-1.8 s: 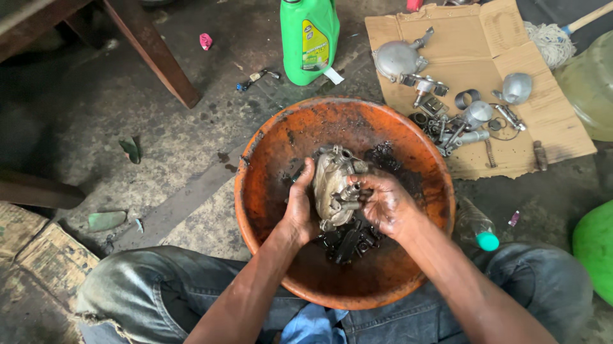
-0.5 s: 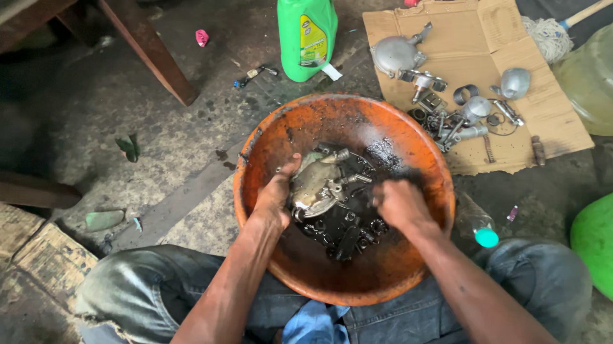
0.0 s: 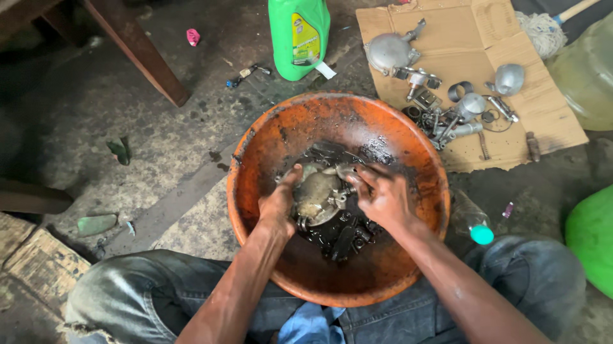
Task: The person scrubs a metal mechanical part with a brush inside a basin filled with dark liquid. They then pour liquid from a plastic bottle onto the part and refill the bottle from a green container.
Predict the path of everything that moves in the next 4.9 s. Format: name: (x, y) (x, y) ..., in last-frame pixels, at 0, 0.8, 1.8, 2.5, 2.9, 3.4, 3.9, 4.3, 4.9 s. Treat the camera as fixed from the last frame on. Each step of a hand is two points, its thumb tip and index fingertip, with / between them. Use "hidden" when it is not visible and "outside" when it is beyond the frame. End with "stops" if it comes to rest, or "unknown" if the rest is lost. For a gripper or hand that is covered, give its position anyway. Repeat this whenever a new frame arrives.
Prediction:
round domed metal housing: (318, 196) (314, 192) (320, 199) (319, 201) (316, 194) (323, 197) (330, 206) (332, 213) (327, 210)
small grey scrubber: (349, 173) (366, 190) (361, 160) (364, 161) (362, 199) (339, 164) (334, 174) (343, 179) (376, 178)
left hand: (297, 164)/(294, 185) (295, 165)/(300, 178) (309, 170)/(306, 183) (315, 177)/(298, 187) (292, 161)/(297, 171) (283, 169)/(308, 177) (308, 172)/(312, 193) (314, 174)/(313, 196) (302, 166)/(312, 179)
right hand: (360, 179)/(353, 167) (377, 198)/(367, 183) (363, 161)/(366, 156) (362, 167)/(367, 164) (366, 214)/(368, 197) (336, 180)/(335, 164) (354, 177)/(341, 165) (362, 185)/(341, 174) (383, 188)/(375, 173)

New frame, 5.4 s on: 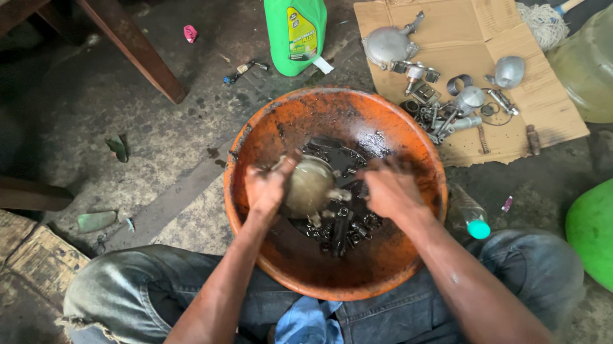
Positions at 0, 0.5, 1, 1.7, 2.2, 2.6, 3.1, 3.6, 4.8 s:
round domed metal housing: (308, 187) (303, 175) (321, 188) (321, 189) (325, 190) (319, 190) (324, 191) (329, 190) (329, 191)
small grey scrubber: (363, 173) (349, 172) (333, 172) (331, 173) (349, 173) (335, 175) (341, 175) (352, 172) (343, 171)
left hand: (296, 154)/(284, 176) (294, 166)/(293, 165) (321, 187)/(312, 182) (324, 188)/(314, 170) (326, 190)/(316, 182) (327, 185)/(319, 178) (330, 189)/(321, 180) (331, 189)/(321, 184) (336, 189)/(322, 192)
right hand: (378, 199)/(360, 178) (346, 253)/(340, 244) (343, 173)/(335, 163) (338, 174)/(330, 166) (346, 176)/(337, 169) (346, 175)/(335, 168) (338, 170)/(334, 167) stops

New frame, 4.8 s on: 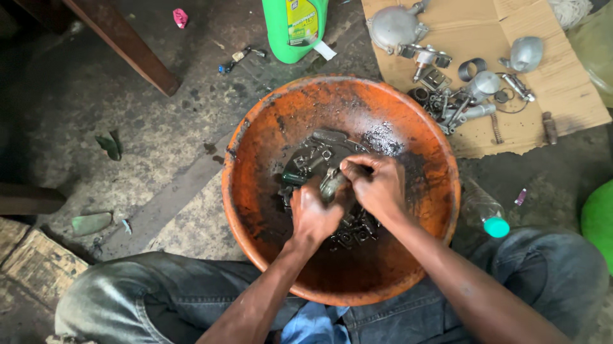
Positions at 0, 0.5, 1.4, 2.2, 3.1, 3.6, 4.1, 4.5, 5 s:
round domed metal housing: (336, 191) (334, 193) (326, 202) (329, 204) (335, 212) (328, 230) (325, 232) (310, 205) (310, 200)
small grey scrubber: (351, 170) (346, 179) hidden (352, 173) (344, 175) (344, 186) (347, 194) (349, 195) (361, 174)
left hand: (343, 190)/(328, 192) (344, 192)/(331, 184) (300, 172)/(309, 181) (311, 165)/(308, 187) (316, 166)/(321, 191) (319, 183)/(329, 187) (321, 185)/(328, 194) (287, 165)/(297, 160) (278, 166)/(299, 171)
right hand: (342, 170)/(341, 165) (344, 166)/(343, 162) (380, 201)/(382, 191) (360, 179)/(344, 160) (350, 181)/(334, 171) (368, 186)/(344, 180) (369, 190)/(342, 187) (371, 188)/(347, 182) (380, 180)/(361, 170)

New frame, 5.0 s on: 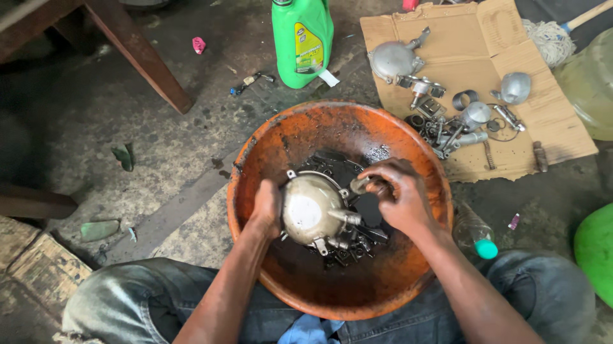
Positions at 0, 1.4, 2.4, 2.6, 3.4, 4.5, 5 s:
round domed metal housing: (311, 208) (328, 199) (320, 187) (314, 186) (310, 192) (335, 233) (332, 233)
small grey scrubber: (360, 184) (348, 205) (331, 192) (316, 209) hidden hidden hidden
clear plastic bottle with teal cap: (472, 228) (472, 228) (472, 228) (472, 228) (472, 228) (432, 153) (448, 161)
left hand: (282, 175)/(302, 181) (315, 179)/(337, 204) (280, 166)/(327, 172) (275, 156)/(324, 161) (296, 179)/(311, 180) (327, 211)/(337, 186) (328, 204)/(332, 192)
right hand: (377, 191)/(360, 180) (355, 195)/(352, 191) (350, 197)/(338, 186) (328, 208)/(319, 195) (431, 178)/(449, 155) (428, 151)/(434, 145) (448, 138)/(458, 148)

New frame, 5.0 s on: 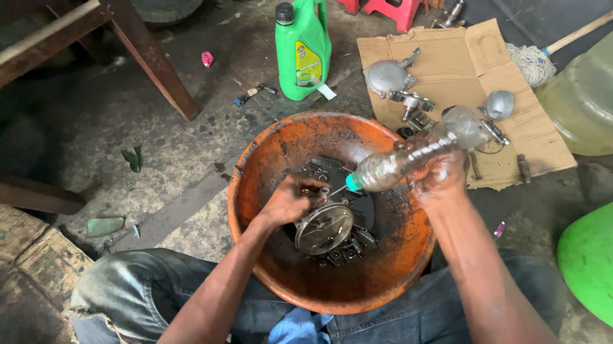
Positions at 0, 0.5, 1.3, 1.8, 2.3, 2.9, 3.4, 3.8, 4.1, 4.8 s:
round domed metal housing: (324, 228) (325, 219) (331, 220) (317, 205) (315, 200) (316, 196) (317, 191) (315, 187) stops
clear plastic bottle with teal cap: (419, 153) (421, 158) (408, 164) (413, 163) (429, 152) (443, 150) (446, 152) (451, 155) (462, 146) (449, 151)
left hand: (320, 201)/(325, 191) (319, 195)/(321, 184) (314, 189)/(317, 181) (302, 176)/(302, 168) (294, 166)/(284, 174) (292, 165)/(284, 173) (282, 163)/(281, 175) (274, 164)/(275, 176) stops
right hand: (424, 137)/(433, 146) (442, 126)/(438, 135) (422, 132)/(422, 146) (435, 132)/(428, 142) (446, 125)/(441, 137) (455, 124)/(452, 135) (456, 117)/(457, 122) (466, 126)/(461, 134) (476, 109)/(473, 137) (460, 117)/(459, 117)

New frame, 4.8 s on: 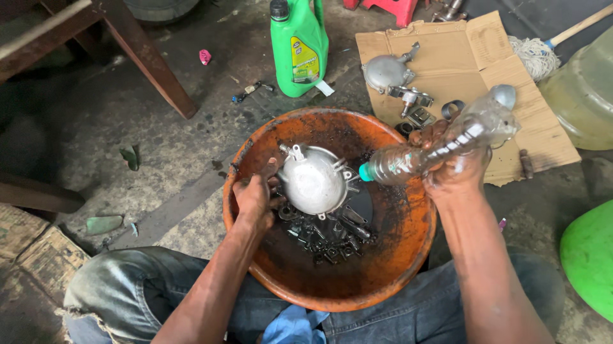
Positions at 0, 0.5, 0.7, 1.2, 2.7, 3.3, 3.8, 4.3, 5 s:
round domed metal housing: (314, 181) (339, 191) (346, 195) (331, 223) (309, 238) stops
clear plastic bottle with teal cap: (440, 146) (406, 149) (406, 146) (408, 145) (318, 183) (327, 189) (318, 172) (290, 165) (252, 74)
left hand: (272, 161)/(274, 175) (300, 178)/(301, 181) (315, 180)/(311, 188) (324, 217)/(317, 205) (310, 136)/(324, 140) (320, 132)/(331, 131) (296, 127)/(291, 132) (291, 131)/(285, 135) (268, 15)/(240, 28)
right hand: (455, 113)/(453, 112) (416, 119)/(418, 131) (410, 122)/(415, 137) (419, 147)/(421, 141) (309, 222)/(311, 196) (318, 225)/(318, 199) (329, 201)/(346, 160) (287, 213)/(299, 168) (282, 30)/(298, 17)

